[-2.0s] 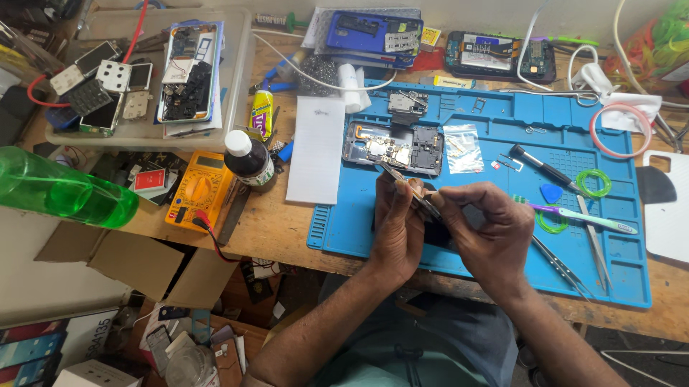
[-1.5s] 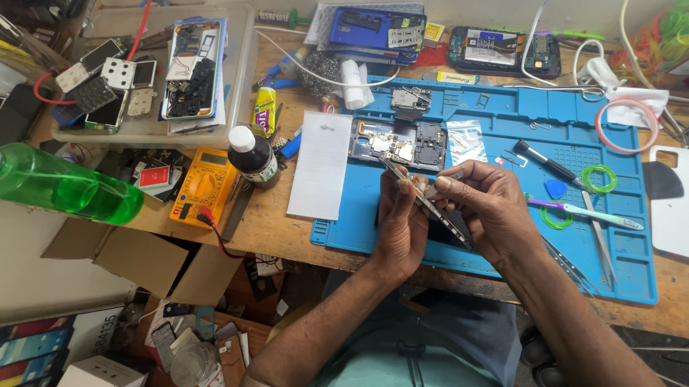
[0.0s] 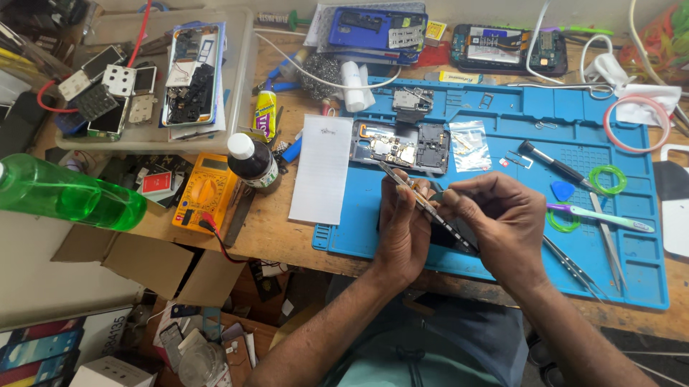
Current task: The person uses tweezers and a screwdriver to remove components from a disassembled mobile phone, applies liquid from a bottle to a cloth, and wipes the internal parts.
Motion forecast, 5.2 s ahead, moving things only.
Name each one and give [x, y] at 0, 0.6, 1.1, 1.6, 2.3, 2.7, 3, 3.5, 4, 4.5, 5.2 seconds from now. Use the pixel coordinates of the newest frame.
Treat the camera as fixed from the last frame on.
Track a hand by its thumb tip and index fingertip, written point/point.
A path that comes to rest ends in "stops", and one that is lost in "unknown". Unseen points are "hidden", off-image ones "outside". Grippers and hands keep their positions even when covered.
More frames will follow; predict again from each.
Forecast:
right hand: [450, 196]/[451, 191] [446, 205]/[451, 198] [446, 208]/[450, 200] [448, 198]/[449, 195] [447, 196]/[447, 193] [450, 198]/[451, 195] [450, 192]/[450, 189] [458, 215]/[455, 210] [455, 208]/[455, 206] [431, 190]/[436, 182] [430, 188]/[435, 180]

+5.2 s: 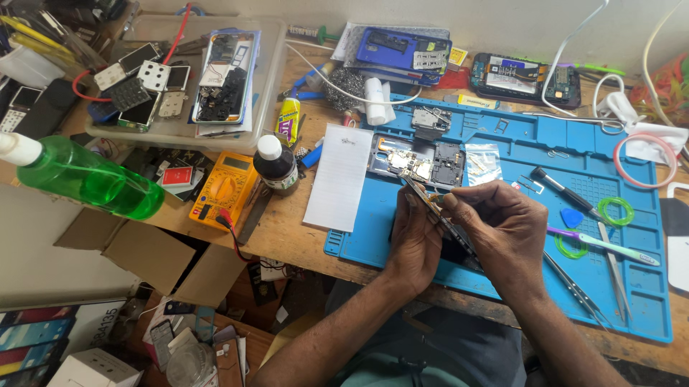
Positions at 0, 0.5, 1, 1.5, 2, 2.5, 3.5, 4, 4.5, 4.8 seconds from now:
phone display frame assembly: [442, 221] [444, 223] [442, 220] [441, 224] [442, 223] [442, 222] [444, 222] [446, 223] [456, 218] [458, 222]
left hand: [412, 198]/[425, 187] [413, 199]/[425, 189] [412, 199]/[423, 189] [414, 199]/[429, 190] [413, 200]/[430, 192] [414, 199]/[427, 188] [415, 199]/[433, 188] [416, 200]/[435, 189] [425, 197]/[433, 184] [428, 197]/[435, 185]
right hand: [448, 202]/[453, 195] [447, 200]/[450, 195] [444, 202]/[448, 195] [447, 192]/[447, 189] [450, 195]/[447, 189] [456, 207]/[454, 193] [452, 194]/[444, 187] [454, 199]/[449, 198] [503, 215]/[497, 204] [481, 207]/[470, 184]

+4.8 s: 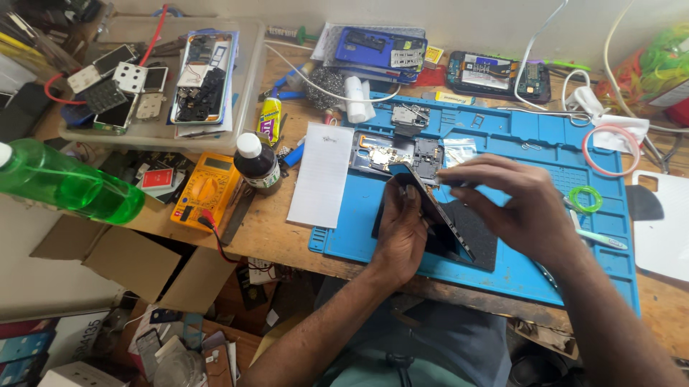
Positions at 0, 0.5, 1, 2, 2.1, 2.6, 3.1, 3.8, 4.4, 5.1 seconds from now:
phone display frame assembly: [437, 213] [435, 215] [435, 215] [434, 215] [432, 222] [460, 221] stops
long metal tweezers: [547, 274] [547, 274] [547, 274] [547, 274] [547, 274] [574, 276] [595, 277] [616, 250] [677, 274] [533, 279]
left hand: [407, 190]/[414, 178] [408, 190]/[414, 174] [409, 190]/[417, 177] [457, 187]/[467, 215] [464, 198]/[462, 230] [443, 230]/[453, 212] [446, 236]/[450, 215] [448, 234]/[451, 216] stops
right hand: [457, 196]/[445, 174] [437, 199]/[428, 183] [447, 184]/[439, 173] [493, 212]/[487, 170] [493, 213]/[487, 194] [499, 240]/[503, 211] [559, 269]/[562, 251] [574, 244]/[601, 240] [589, 262]/[604, 255] [478, 245]/[491, 238]

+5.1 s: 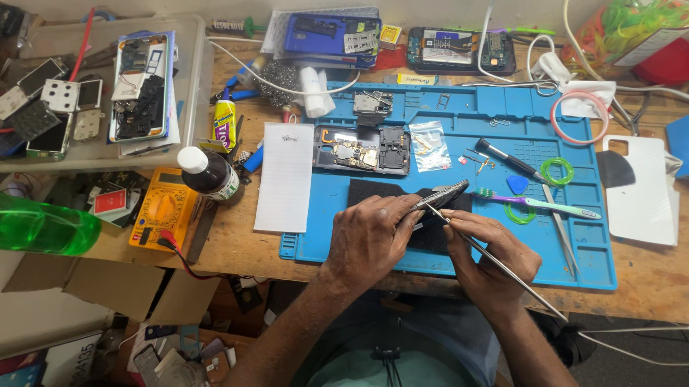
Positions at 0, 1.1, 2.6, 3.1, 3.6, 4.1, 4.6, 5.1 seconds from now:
phone display frame assembly: [428, 202] [428, 203] [430, 204] [431, 204] [433, 205] [443, 205] [415, 222] [427, 233]
long metal tweezers: [495, 261] [488, 273] [491, 272] [492, 271] [486, 279] [533, 227] [542, 230] [542, 230]
left hand: [419, 215]/[417, 201] [420, 217]/[418, 198] [422, 217]/[420, 199] [421, 218]/[421, 200] [422, 217]/[421, 199] [423, 217]/[424, 197] [415, 202]/[408, 198] [411, 231]/[412, 197]
right hand: [445, 228]/[456, 219] [439, 231]/[451, 227] [445, 229]/[457, 227] [446, 228]/[458, 224] [446, 230]/[457, 228] [527, 255]/[533, 236] [620, 134]/[629, 127] [566, 65]/[567, 56]

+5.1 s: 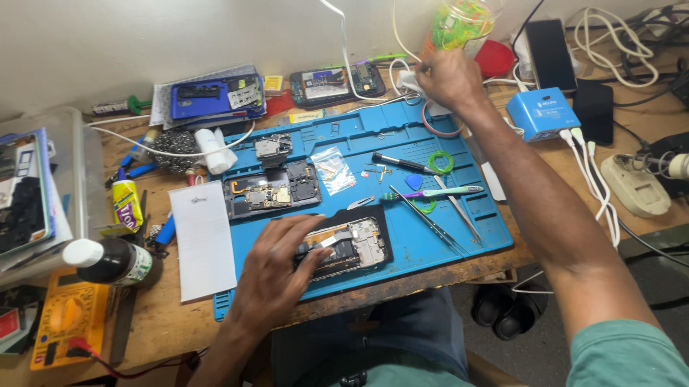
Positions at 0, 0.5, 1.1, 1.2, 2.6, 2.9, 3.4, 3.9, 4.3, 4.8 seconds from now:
phone display frame assembly: [340, 249] [319, 238] stops
white cloth: [439, 98] [439, 98] [445, 93] [460, 70] [289, 195] [339, 186] [364, 190] [389, 193] [408, 196] [370, 219]
dark bottle with white cap: [113, 261] [113, 261] [113, 261] [113, 261] [100, 261] [57, 295] outside outside outside outside
green spray bottle: outside outside outside outside outside outside outside outside outside [110, 245]
clear spray bottle cap: hidden hidden hidden hidden outside outside outside outside outside [11, 215]
left hand: [325, 253]/[318, 221] [205, 166]/[199, 162] [282, 155]/[275, 143] [284, 161]/[275, 149] [97, 247]/[93, 230] [38, 286]/[32, 267] outside outside outside [102, 245]/[31, 208]
right hand: [418, 79]/[418, 71] [451, 111]/[450, 109] [461, 79]/[466, 76] [475, 65]/[477, 65] [302, 176]/[299, 170] [348, 177]/[345, 175] unknown

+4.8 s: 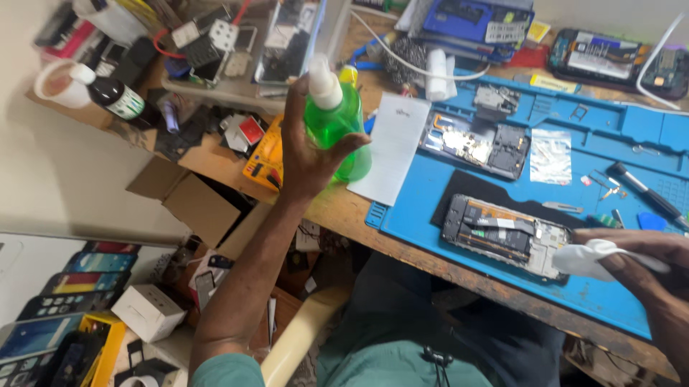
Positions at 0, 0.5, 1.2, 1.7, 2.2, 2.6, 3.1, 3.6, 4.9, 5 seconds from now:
phone display frame assembly: [506, 238] [506, 238] [506, 238] [506, 238] [506, 238] [506, 238] [506, 238] [506, 238] [534, 245] [546, 240]
white cloth: [587, 259] [419, 201] [379, 81] [385, 160] [343, 66] [335, 73] [384, 76] outside outside outside
green spray bottle: [337, 131] [339, 138] [340, 142] [340, 142] [338, 140] [335, 138] [335, 135] [341, 139] [361, 136] [361, 136]
clear spray bottle cap: [319, 70] [302, 45] [290, 106] [333, 170] [309, 143] [290, 120] [265, 91] [289, 82] [313, 69] [313, 69]
left hand: [357, 130]/[324, 71] [305, 51]/[325, 55] [322, 105]/[304, 88] [370, 152]/[374, 143] [358, 115]/[308, 64] [339, 102]/[311, 78] [293, 87]/[282, 61] [315, 69]/[324, 68] [529, 238]/[515, 221] [526, 231]/[514, 221]
right hand: [605, 250]/[590, 247] [419, 202]/[407, 180] [373, 85]/[365, 63] [402, 149]/[395, 159] [339, 77]/[332, 60] [337, 82]/[325, 67] [385, 78]/[373, 63] outside [686, 301]/[687, 291] outside

